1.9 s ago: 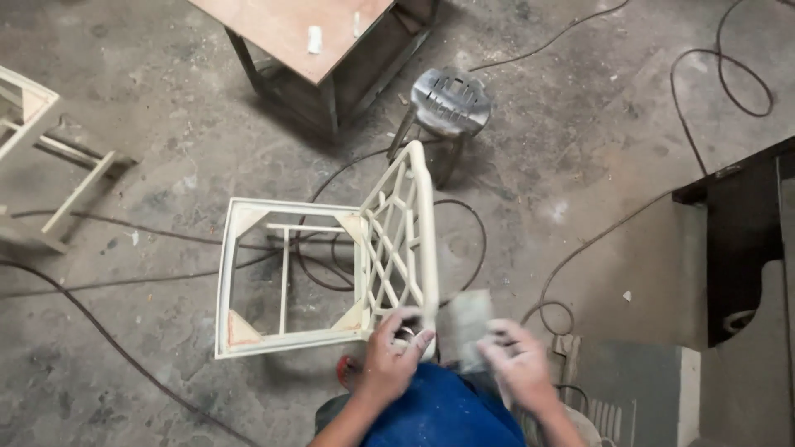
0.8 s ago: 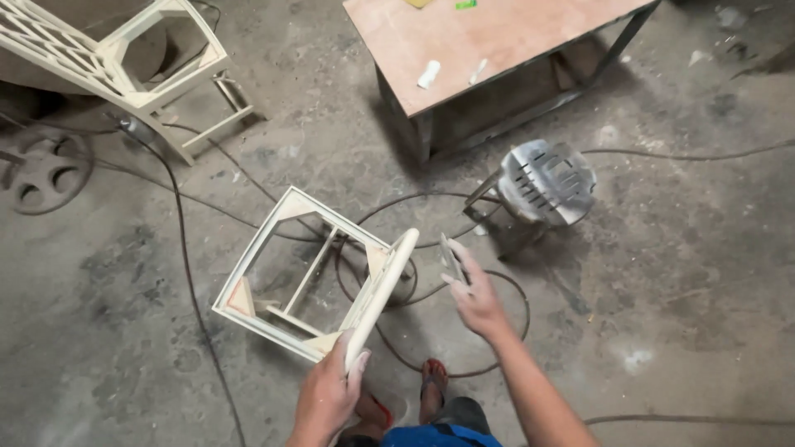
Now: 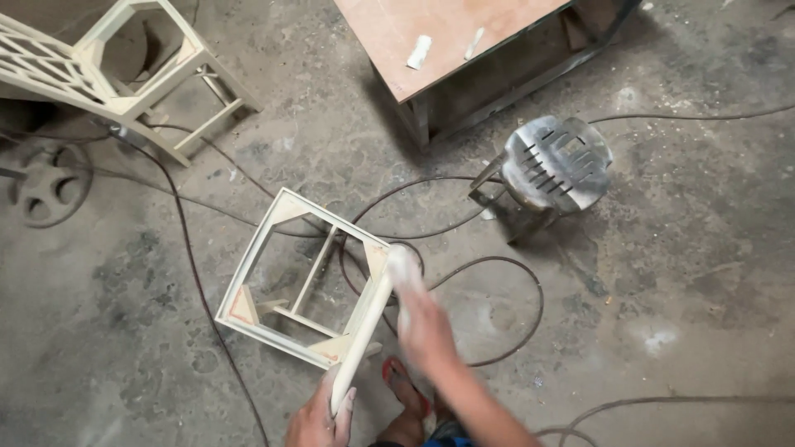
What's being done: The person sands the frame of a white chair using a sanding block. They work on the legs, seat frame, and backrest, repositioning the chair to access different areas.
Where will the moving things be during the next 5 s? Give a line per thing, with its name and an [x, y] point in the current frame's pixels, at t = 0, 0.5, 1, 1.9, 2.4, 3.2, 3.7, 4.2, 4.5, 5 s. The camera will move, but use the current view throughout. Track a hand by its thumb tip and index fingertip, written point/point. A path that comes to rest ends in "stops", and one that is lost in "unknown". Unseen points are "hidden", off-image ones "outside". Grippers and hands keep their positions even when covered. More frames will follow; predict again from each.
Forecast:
white lattice-back chair frame: [335, 293] [340, 291] [355, 271] [368, 243] [363, 245] [354, 243] [350, 245] [346, 254] [340, 268] [341, 296]
grey sanding block: [401, 268] [406, 251] [405, 281] [434, 233] [411, 240] [411, 241] [405, 267] [412, 271] [411, 245] [401, 269]
left hand: [352, 394]/[341, 364] [353, 397]/[342, 364] [345, 404]/[334, 374] [382, 324]/[404, 272] [376, 346]/[358, 311] [373, 353]/[356, 314] [376, 360]/[354, 312] [373, 358]/[353, 313] [377, 347]/[357, 307] [374, 350]/[364, 306]
right hand: [415, 313]/[390, 265] [411, 280]/[395, 236] [408, 306]/[388, 283] [429, 245]/[436, 235] [405, 258]/[394, 247] [410, 250]/[396, 237] [393, 282]/[383, 259] [407, 278]/[414, 256] [413, 249]/[406, 232] [403, 277]/[403, 284]

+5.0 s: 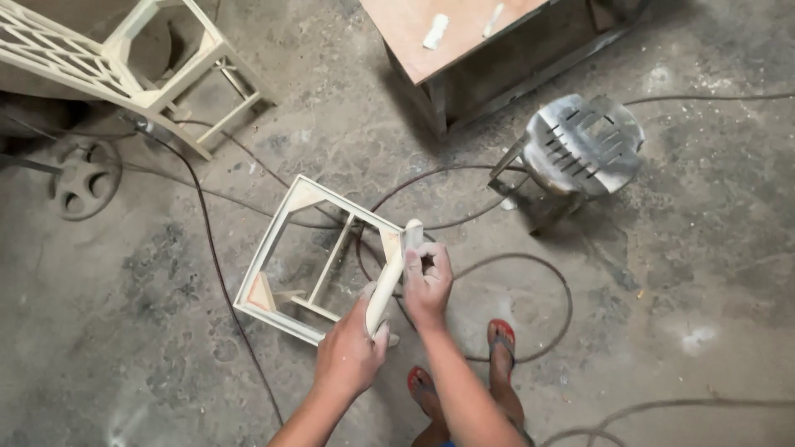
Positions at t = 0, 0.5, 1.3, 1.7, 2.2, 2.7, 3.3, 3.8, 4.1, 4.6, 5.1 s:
white lattice-back chair frame: [350, 273] [355, 271] [349, 277] [339, 278] [201, 267] [121, 225] [101, 202] [94, 198] stops
grey sanding block: [414, 243] [420, 243] [463, 210] [505, 279] [370, 183] [118, 87] [99, 69] [96, 80] [107, 82] [95, 86] [127, 67]
left hand: [385, 329]/[374, 284] [384, 325]/[377, 288] [386, 326]/[374, 285] [348, 371]/[337, 340] [122, 244]/[98, 251] [55, 213]/[38, 229] [40, 198]/[19, 214] [35, 195]/[17, 208] [40, 204]/[24, 213] [42, 198]/[25, 214] [46, 198]/[29, 214]
right hand: [415, 251]/[415, 260] [417, 247]/[419, 256] [474, 209]/[476, 199] [511, 273]/[512, 273] [363, 183]/[362, 185] [141, 90]/[127, 92] [122, 73]/[105, 83] [121, 87]/[103, 99] [137, 83]/[113, 99] [117, 93]/[100, 107] [152, 76]/[136, 88]

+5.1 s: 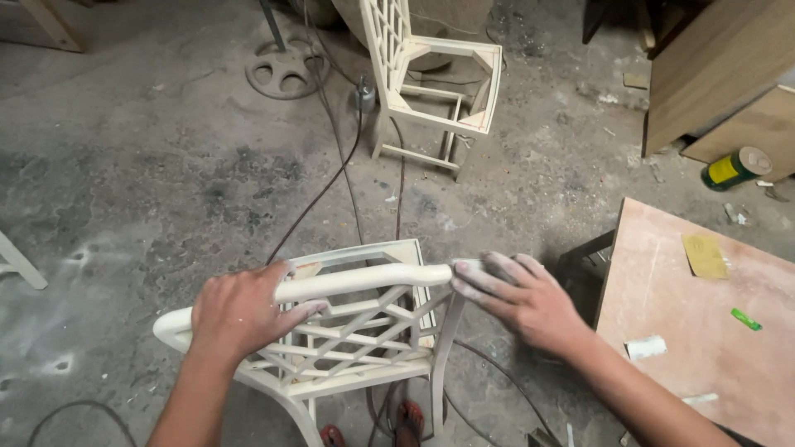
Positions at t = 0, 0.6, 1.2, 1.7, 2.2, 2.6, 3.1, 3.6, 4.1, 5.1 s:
white lattice-back chair frame: [343, 340] [350, 339] [334, 338] [315, 334] [319, 339] [325, 343] [324, 352] [307, 362] [304, 371] [287, 363]
grey sanding block: [472, 274] [471, 272] [431, 257] [394, 248] [395, 249] [406, 258] [433, 266] [456, 290] [488, 345] [386, 333]
left hand: [314, 311]/[285, 285] [311, 307]/[282, 280] [311, 292]/[285, 266] [308, 284]/[284, 260] [305, 289]/[284, 264] [308, 293]/[284, 267] [305, 300]/[285, 273] [255, 307]/[247, 256] [233, 353]/[223, 326] [231, 378]/[234, 361]
right hand: [482, 306]/[459, 292] [473, 293]/[453, 282] [435, 281]/[416, 268] [394, 273]/[369, 262] [404, 271]/[376, 260] [424, 285]/[395, 268] [437, 293]/[411, 272] [455, 301]/[448, 275] [486, 355]/[503, 362] [358, 352]/[382, 310]

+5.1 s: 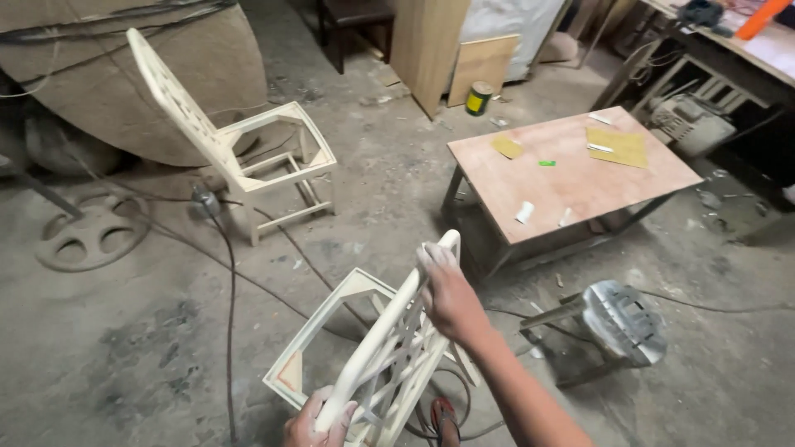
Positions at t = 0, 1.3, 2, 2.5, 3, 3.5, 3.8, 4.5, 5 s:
white lattice-back chair frame: [379, 360] [377, 355] [374, 347] [371, 348] [371, 347] [372, 345] [372, 344] [357, 349] [348, 354]
grey sanding block: [431, 261] [445, 249] [417, 257] [416, 239] [390, 266] [408, 236] [402, 235] [376, 238] [358, 239]
left hand: [352, 405]/[341, 397] [348, 411]/[337, 398] [330, 406]/[318, 392] [331, 406]/[319, 393] [331, 401]/[321, 389] [323, 402]/[312, 389] [302, 382]/[325, 403] [304, 370]/[296, 371] [304, 363]/[297, 361]
right hand: [425, 287]/[418, 251] [440, 274]/[437, 241] [417, 289]/[412, 254] [440, 270]/[410, 237] [410, 301]/[377, 267] [416, 255]/[407, 267] [419, 263]/[404, 231] [392, 258]/[379, 237] [379, 266]/[347, 235]

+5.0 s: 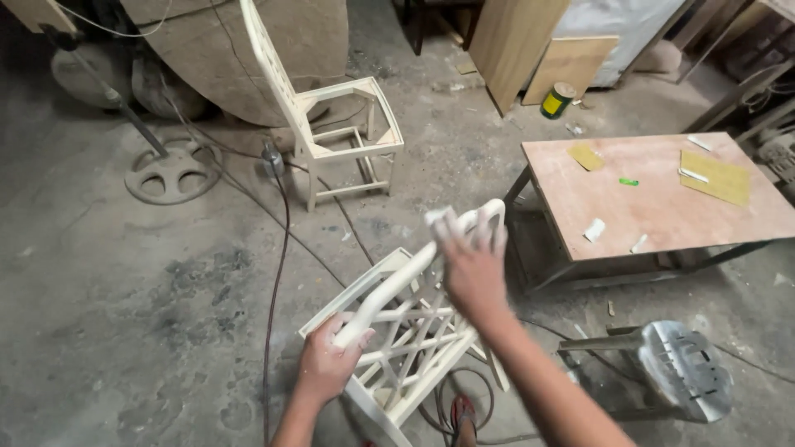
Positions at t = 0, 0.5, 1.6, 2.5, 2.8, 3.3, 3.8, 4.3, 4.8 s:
white lattice-back chair frame: [407, 335] [418, 338] [430, 317] [473, 312] [447, 312] [372, 304] [368, 286] [384, 273] [382, 262]
grey sanding block: [443, 225] [371, 286] [390, 259] [438, 210] [307, 268] [257, 303] [265, 283] [271, 260] [245, 253]
left hand: [368, 335]/[361, 330] [367, 340]/[359, 331] [359, 325]/[357, 318] [436, 216]/[417, 207] [296, 268]/[276, 262] [252, 334]/[267, 288] [280, 315]/[284, 271] [286, 287]/[291, 260] [257, 270]/[256, 245]
right hand: [460, 255]/[433, 219] [384, 327]/[361, 292] [403, 292]/[399, 271] [453, 199]/[448, 210] [419, 200]/[420, 199] [378, 154]/[389, 179] [360, 147]/[392, 175] [354, 144]/[373, 158] [351, 145]/[367, 151]

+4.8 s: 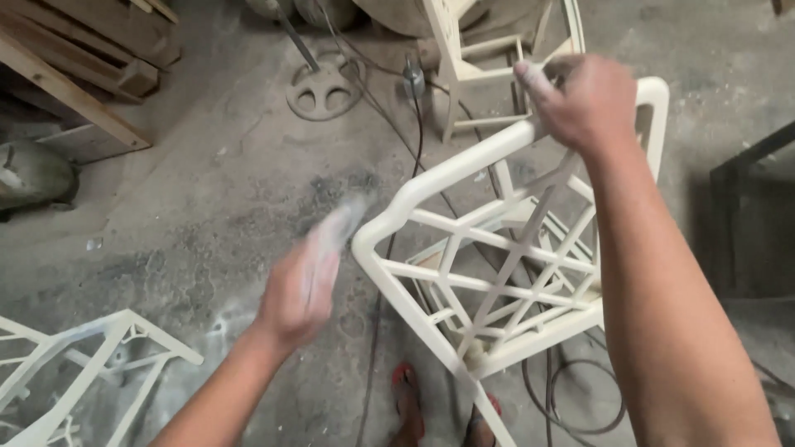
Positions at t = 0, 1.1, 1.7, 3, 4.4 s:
grey sanding block: [338, 227] [433, 297] [415, 277] [429, 283] [430, 255]
left hand: [348, 254]/[353, 216] [412, 240]/[424, 211] [402, 229]/[414, 198] stops
right hand: [513, 72]/[537, 81] [417, 282]/[436, 255] [395, 272]/[421, 247] [435, 272]/[426, 260] [421, 233]/[420, 252]

